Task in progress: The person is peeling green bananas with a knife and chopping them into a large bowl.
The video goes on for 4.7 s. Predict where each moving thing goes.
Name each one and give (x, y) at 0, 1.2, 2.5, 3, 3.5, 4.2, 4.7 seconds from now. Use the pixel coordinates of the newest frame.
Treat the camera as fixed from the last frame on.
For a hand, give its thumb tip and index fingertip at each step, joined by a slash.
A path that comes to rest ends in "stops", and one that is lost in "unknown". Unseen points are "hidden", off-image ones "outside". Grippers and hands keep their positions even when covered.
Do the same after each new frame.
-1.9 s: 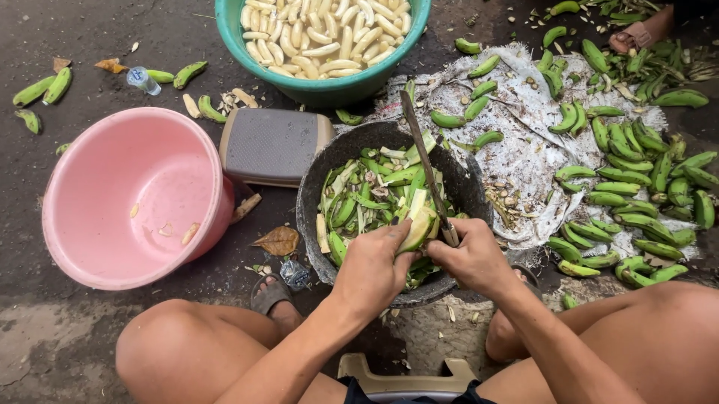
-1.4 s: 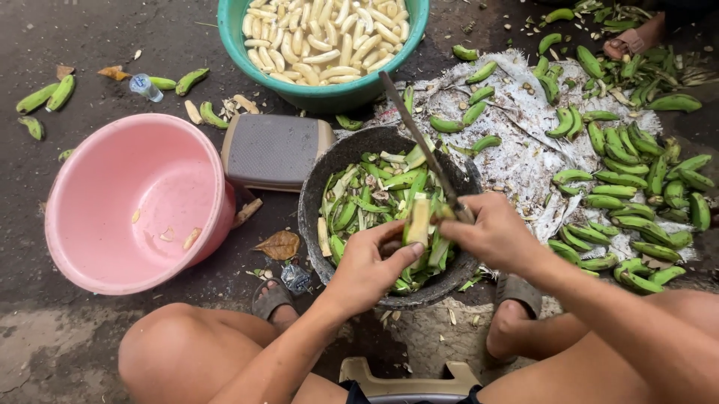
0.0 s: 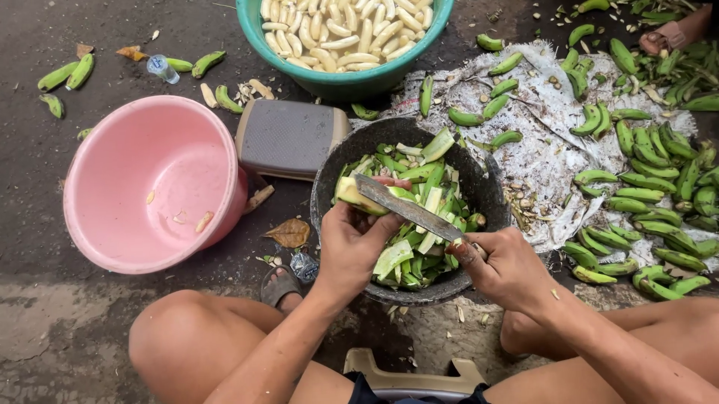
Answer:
cleaver knife: (413, 211) (419, 247) (386, 269) (414, 216) (423, 189) (473, 145) (465, 162)
green banana: (365, 195) (416, 233) (399, 210) (417, 245) (407, 234) hidden hidden
left hand: (412, 213)/(402, 186) (411, 261)/(418, 198) (384, 193)/(414, 212) (415, 212)/(432, 246) (398, 205)/(426, 234) (371, 238)/(367, 242) (400, 242)/(383, 222)
right hand: (454, 240)/(480, 280) (464, 266)/(505, 266) (438, 287)/(475, 280) (461, 238)/(503, 256) (465, 214)/(468, 264) (509, 184)/(490, 233) (497, 200)/(503, 258)

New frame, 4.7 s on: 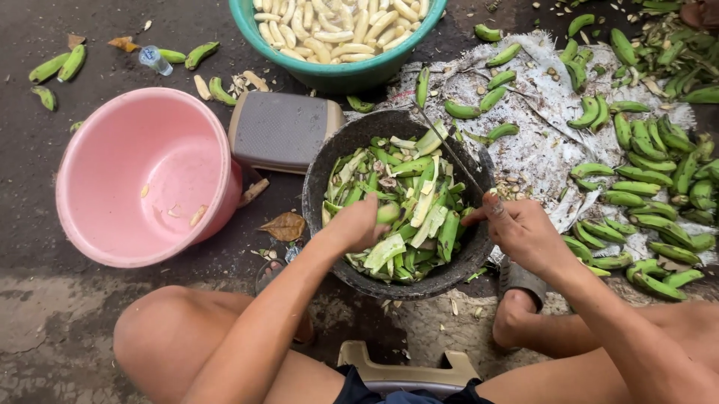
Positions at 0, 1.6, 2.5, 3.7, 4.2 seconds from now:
cleaver knife: (453, 155) (417, 218) (410, 243) (417, 232) (427, 209)
green banana: (384, 214) (393, 230) (407, 255) (345, 206) (362, 185)
left hand: (391, 235)/(374, 216) (419, 250)/(411, 236) (420, 271)/(436, 258) (368, 212)/(366, 191) (378, 191)/(372, 165)
right hand: (484, 194)/(490, 252) (456, 238)/(457, 268) (451, 258)/(461, 271) (454, 265)/(443, 302) (460, 244)/(447, 278)

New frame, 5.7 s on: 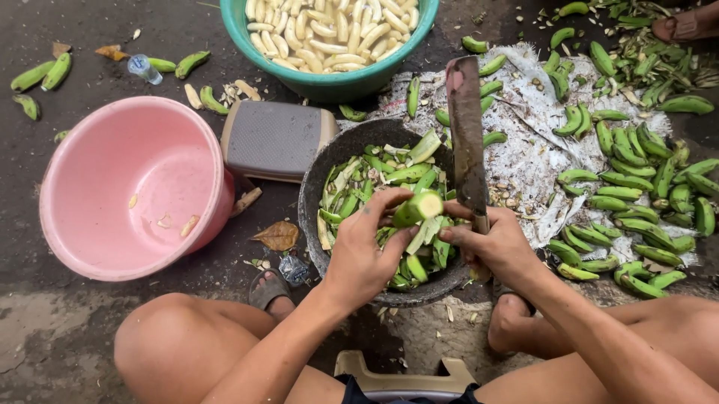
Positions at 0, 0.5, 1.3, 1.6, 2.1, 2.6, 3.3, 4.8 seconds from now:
cleaver knife: (469, 146) (451, 153) (408, 236) (399, 228) (391, 222) (430, 185) (451, 151) (409, 217)
green banana: (417, 209) (408, 228) (340, 212) (339, 205) (346, 200) (366, 212) (365, 211) (339, 209)
left hand: (414, 226)/(411, 194) (403, 218)/(419, 208) (360, 213)/(346, 192) (346, 207)/(356, 192) (315, 190)/(344, 181) (342, 193)/(370, 192) (372, 186)/(373, 190) (355, 211)/(371, 189)
right hand: (447, 226)/(437, 217) (429, 244)/(422, 227) (447, 267)/(409, 290) (444, 252)/(415, 281) (436, 241)/(412, 283) (435, 255)/(416, 262) (439, 225)/(433, 223) (459, 233)/(453, 287)

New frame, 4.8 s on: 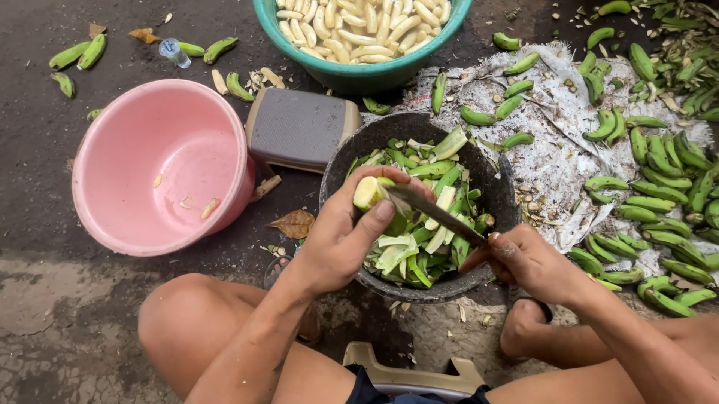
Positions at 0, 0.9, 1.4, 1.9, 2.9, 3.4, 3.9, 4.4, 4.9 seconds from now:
cleaver knife: (438, 214) (442, 193) (435, 225) (424, 229) (460, 185) (475, 160) (423, 231) (395, 279) (413, 225)
green banana: (376, 200) (381, 194) (379, 188) (370, 195) (399, 200) (450, 231) (394, 203) (406, 221) (410, 226)
left hand: (393, 202)/(410, 181) (382, 170)/(395, 163) (399, 193)/(398, 173) (367, 190)/(390, 183) (412, 188)/(413, 180) (463, 231)/(450, 207) (373, 180)/(413, 190) (405, 183)/(422, 220) (409, 208)/(422, 222)
right hand: (491, 234)/(478, 288) (490, 226)/(457, 271) (480, 261)/(447, 297) (465, 257)/(445, 292) (455, 258)/(449, 260) (450, 242)/(454, 243) (458, 269)/(484, 263) (442, 292)/(477, 280) (451, 250)/(489, 260)

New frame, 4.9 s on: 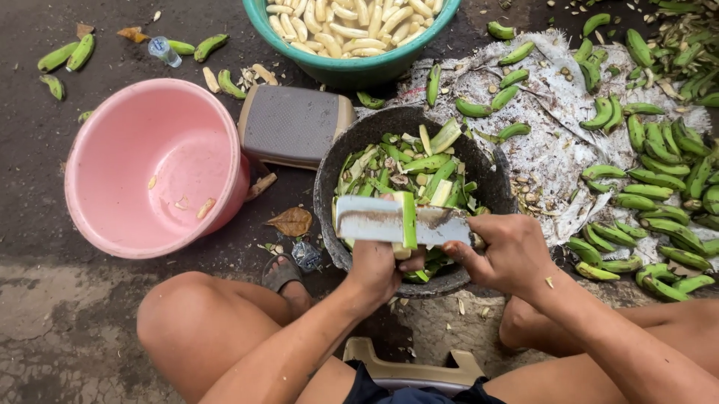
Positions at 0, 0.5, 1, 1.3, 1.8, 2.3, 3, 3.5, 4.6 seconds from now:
cleaver knife: (407, 223) (421, 174) (399, 227) (405, 236) (391, 270) (390, 276) (390, 277) (417, 206) (415, 197)
green banana: (403, 224) (402, 211) (411, 216) (404, 209) (402, 217) (398, 219) (407, 222) (405, 223) (410, 233)
left hand: (402, 206)/(415, 221) (388, 180)/(417, 201) (401, 192)/(422, 198) (391, 186)/(419, 216) (387, 183)/(410, 214) (373, 184)/(410, 210) (390, 187)/(414, 210) (397, 193)/(410, 206) (405, 204)/(422, 220)
right hand: (445, 248)/(484, 256) (461, 213)/(458, 246) (441, 246)/(466, 259) (450, 254)/(470, 266) (444, 286)/(481, 280) (440, 289)/(479, 283) (443, 287)/(470, 280) (453, 240)/(481, 263) (450, 231)/(486, 254)

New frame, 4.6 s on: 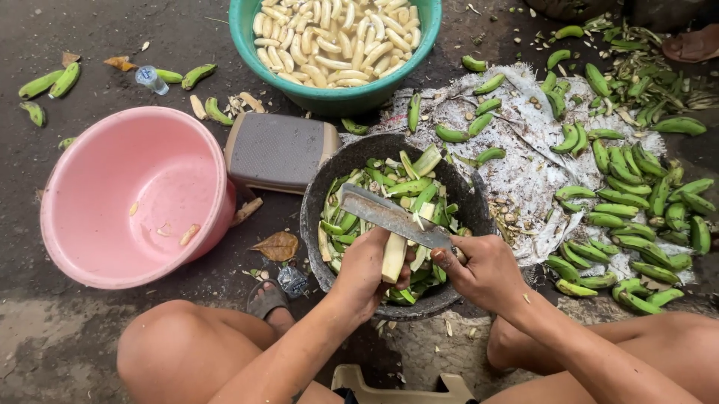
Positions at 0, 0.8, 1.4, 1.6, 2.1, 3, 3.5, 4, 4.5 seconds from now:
cleaver knife: (398, 219) (395, 224) (400, 217) (408, 206) (398, 231) (410, 180) (469, 166) (447, 164) (451, 182)
green banana: (394, 254) (385, 246) (378, 228) (390, 222) (403, 223) (397, 232) (398, 98) hidden hidden
left hand: (388, 225)/(405, 240) (378, 214)/(394, 249) (401, 224)/(384, 217) (399, 222)/(372, 220) (409, 236)/(402, 203) (399, 245)/(397, 215) (360, 174)/(330, 146) (361, 225)/(345, 207) (370, 233)/(353, 212)
right hand: (432, 250)/(467, 272) (434, 252)/(469, 273) (436, 248)/(466, 271) (443, 241)/(453, 272) (436, 257)/(471, 267) (444, 223)/(470, 266) (486, 195)/(479, 250) (479, 204)/(488, 263) (457, 233)/(458, 236)

